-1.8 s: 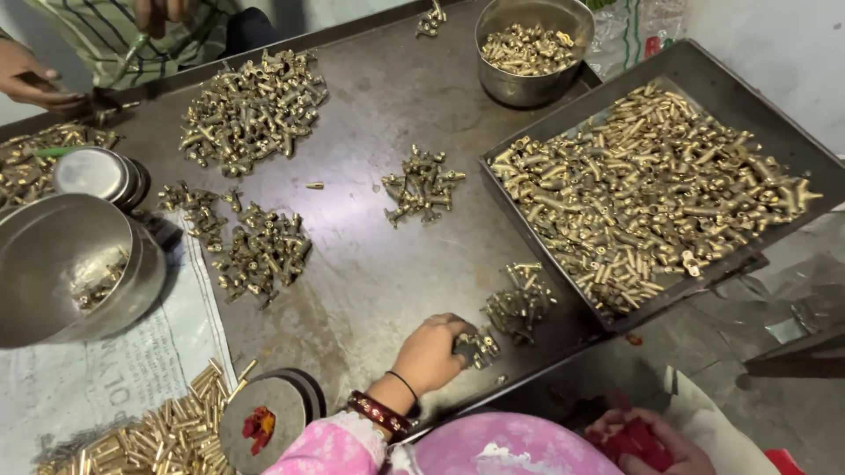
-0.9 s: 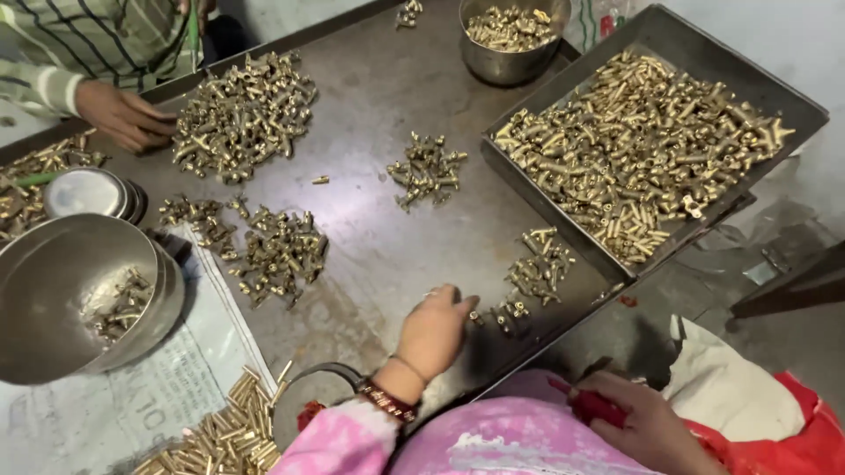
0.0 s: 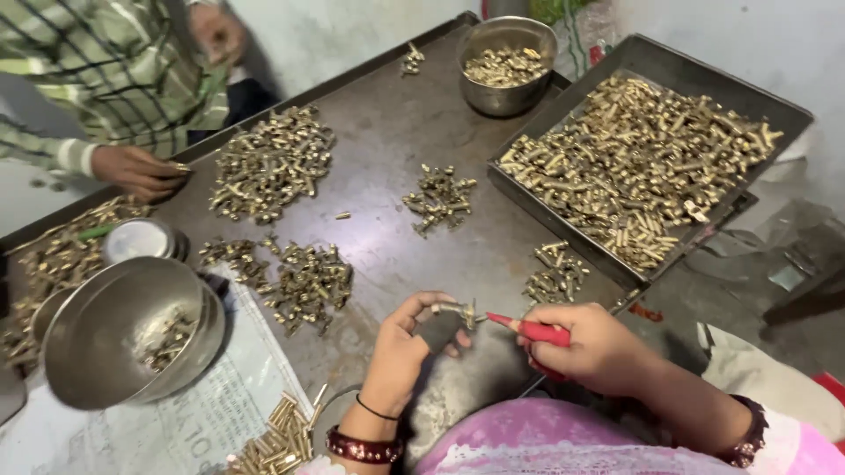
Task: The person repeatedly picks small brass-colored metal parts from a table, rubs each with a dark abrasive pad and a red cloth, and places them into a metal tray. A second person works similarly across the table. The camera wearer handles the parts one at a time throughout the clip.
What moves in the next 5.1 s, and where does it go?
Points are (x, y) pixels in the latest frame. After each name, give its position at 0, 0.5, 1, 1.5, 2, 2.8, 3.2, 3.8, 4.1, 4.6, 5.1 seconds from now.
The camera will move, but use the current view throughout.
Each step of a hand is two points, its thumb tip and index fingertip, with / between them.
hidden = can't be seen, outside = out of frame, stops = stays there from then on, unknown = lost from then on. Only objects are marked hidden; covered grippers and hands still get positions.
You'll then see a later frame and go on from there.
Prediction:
red cloth-wrapped hand tool: (541, 334) (486, 355) (438, 355) (443, 350) (462, 360) (486, 340) (567, 319) (567, 364) (553, 307) (526, 338) (529, 319)
dark abrasive pad: (440, 330) (416, 358) (382, 290) (399, 304) (428, 302) (442, 306) (388, 369) (461, 342) (493, 330) (475, 372) (415, 374)
small brass fitting: (457, 310) (409, 331) (403, 343) (407, 351) (438, 350) (460, 334) hidden hidden hidden hidden hidden
small brass pin: hidden hidden hidden hidden (475, 313) (475, 313) (475, 313) (475, 309) (516, 306) (480, 328) (441, 352)
left hand: (448, 322)/(454, 302) (434, 353)/(437, 337) (374, 282)/(409, 267) (398, 314)/(407, 272) (427, 304)/(435, 280) (446, 326)/(451, 288) (377, 369)/(388, 339) (471, 316)/(473, 304) (495, 333)/(506, 315) (478, 374)/(485, 361) (423, 382)/(432, 350)
right hand: (538, 352)/(527, 348) (479, 376)/(465, 361) (437, 378)/(434, 345) (440, 348)/(451, 335) (467, 369)/(474, 362) (471, 362)/(483, 369) (550, 331)/(543, 336) (557, 377)/(541, 372) (545, 304)/(534, 278) (510, 363)/(501, 353) (511, 311)/(503, 299)

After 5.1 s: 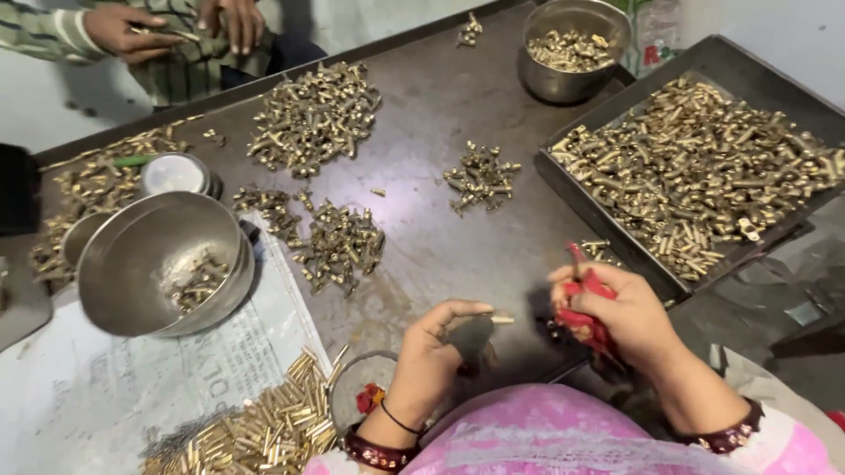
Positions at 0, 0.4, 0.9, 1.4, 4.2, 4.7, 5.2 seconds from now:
red cloth-wrapped hand tool: (586, 301) (537, 332) (516, 340) (499, 352) hidden hidden hidden
dark abrasive pad: (470, 338) (486, 340) (455, 317) (469, 335) (461, 330) (444, 341) (450, 330)
left hand: (476, 347)/(490, 317) (487, 336)/(508, 313) (458, 303)/(469, 290) (470, 343)/(495, 326) (464, 328)/(479, 315) (456, 341)/(470, 326) (461, 325)/(474, 314)
right hand: (569, 290)/(560, 278) (517, 354)/(506, 344) (509, 349)/(493, 323) (487, 372)/(493, 341) unknown

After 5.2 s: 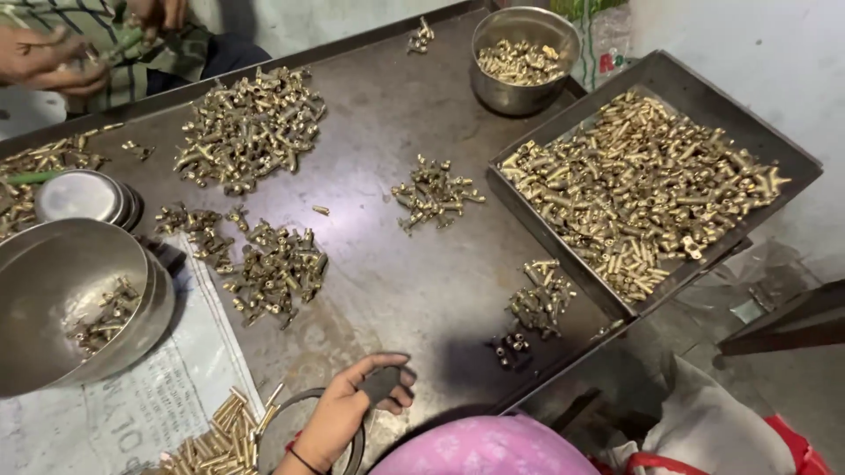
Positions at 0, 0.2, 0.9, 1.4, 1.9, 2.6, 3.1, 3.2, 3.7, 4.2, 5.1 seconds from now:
red cloth-wrapped hand tool: hidden hidden (586, 420) (584, 410) (548, 361) (506, 382) (482, 395) (466, 383) (460, 399) (452, 354) (539, 381)
dark abrasive pad: (379, 384) (395, 371) (531, 294) (518, 308) (457, 324) (433, 351) (439, 369) (414, 325) (412, 296) (402, 323) (426, 341)
small brass fitting: hidden hidden hidden hidden (468, 330) (442, 334) (413, 359) (423, 365) (417, 348) (422, 334) (382, 392)
left hand: (389, 378)/(406, 362) (404, 365)/(418, 352) (519, 300)/(532, 279) (506, 320)/(518, 292) (456, 331)/(459, 323) (437, 348)/(452, 327) (444, 370)/(462, 353) (432, 331)/(449, 316) (417, 281)/(451, 290) (403, 326)/(416, 292) (420, 336)/(428, 316)
right hand: (731, 349)/(736, 334) (647, 363)/(654, 350) (599, 433)/(559, 392) (593, 410)/(575, 390) (537, 363)/(527, 345) (492, 379)/(480, 364) (470, 404)/(466, 381) (453, 401)/(458, 380) (432, 412)/(429, 416) (441, 364)/(446, 347) (524, 383)/(530, 369)

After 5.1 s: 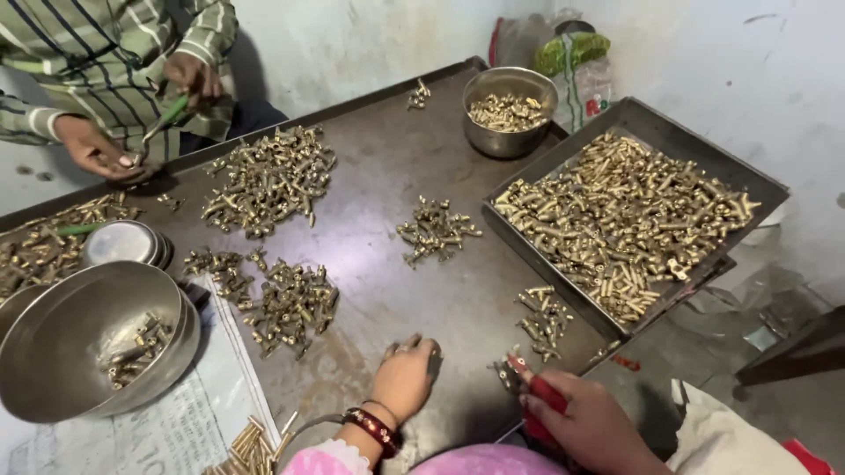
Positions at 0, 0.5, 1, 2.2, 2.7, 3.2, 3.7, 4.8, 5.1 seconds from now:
red cloth-wrapped hand tool: (543, 398) (533, 415) (504, 439) (418, 455) (448, 434) (439, 395) (455, 407) (512, 405) (528, 397)
dark abrasive pad: (433, 365) (348, 434) (397, 452) (398, 369) (413, 346) (386, 328) (417, 385) hidden hidden
small brass fitting: (392, 415) (374, 446) hidden (383, 405) (407, 401) (406, 385) (434, 404) hidden hidden
left hand: (427, 360)/(433, 342) (347, 438)/(349, 405) (384, 455)/(371, 434) (410, 336)/(437, 312) (418, 322)/(445, 301) (399, 346)/(419, 304) (421, 379)/(435, 345) (371, 401)/(361, 396) (366, 422)/(355, 412)
right hand: (528, 401)/(533, 388) (521, 414)/(521, 396) (489, 457)/(488, 438) (408, 428)/(414, 421) (413, 401)/(417, 400) (418, 406)/(433, 401) (437, 417)/(446, 416) (488, 403)/(476, 401) (509, 388)/(495, 387)

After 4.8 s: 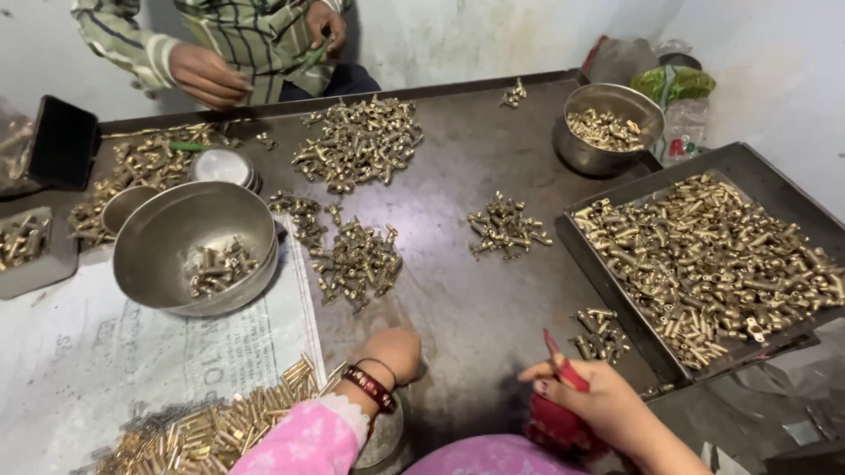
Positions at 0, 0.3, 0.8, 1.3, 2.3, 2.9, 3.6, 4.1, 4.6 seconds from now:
red cloth-wrapped hand tool: (561, 396) (578, 394) (588, 383) (570, 370) (558, 370) (528, 356) (538, 257) (709, 378) (606, 431)
dark abrasive pad: hidden hidden (459, 345) (519, 352) (466, 317) (461, 311) (416, 311) (469, 315) (574, 279)
small brass fitting: hidden hidden hidden (507, 386) (482, 345) (483, 317) hidden hidden hidden
small brass pin: hidden hidden hidden hidden (510, 359) (494, 341) hidden hidden hidden
left hand: (413, 363)/(403, 356) (406, 380)/(397, 369) (452, 352)/(471, 333) (524, 358)/(528, 355) (479, 312)/(498, 310) (468, 307)/(483, 288) (413, 309)/(420, 297) (470, 302)/(469, 300) (564, 284)/(562, 273)
right hand: (539, 388)/(524, 384) (561, 380)/(544, 377) (585, 359)/(557, 356) (556, 370)/(561, 347) (535, 366)/(522, 355) (512, 356)/(511, 338) (526, 261)/(526, 259) (697, 356)/(693, 347) (608, 446)/(605, 433)

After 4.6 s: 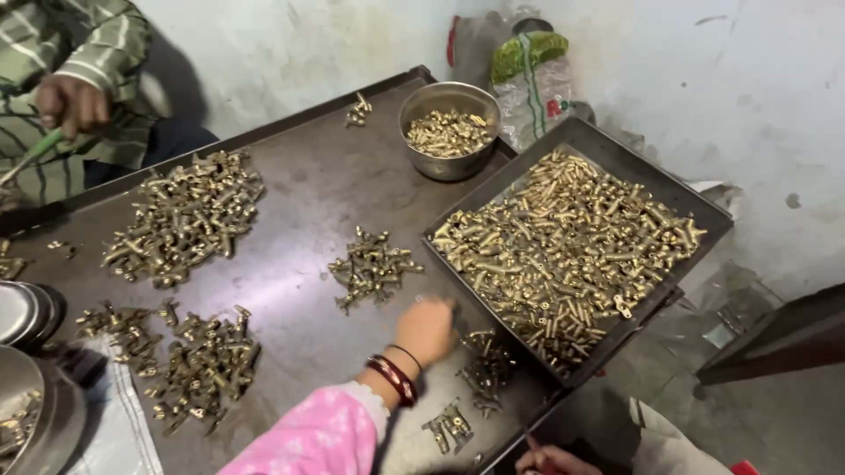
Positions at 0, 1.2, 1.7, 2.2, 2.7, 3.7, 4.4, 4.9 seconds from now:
red cloth-wrapped hand tool: (535, 455) (456, 459) outside outside (338, 469) outside (549, 361) (490, 371)
dark abrasive pad: (456, 317) (348, 465) outside (267, 424) (285, 415) outside (245, 451) (330, 470)
small brass fitting: hidden (363, 439) outside outside (302, 467) (328, 474) outside hidden
left hand: (446, 326)/(443, 313) (349, 464)/(364, 430) outside/(318, 449) (277, 444)/(301, 395) (284, 418)/(297, 380) outside/(308, 438) (243, 456)/(259, 439) outside/(347, 447)
right hand: (540, 471)/(535, 458) outside/(435, 437) outside outside outside outside (495, 344)/(505, 347) (498, 367)/(508, 365)

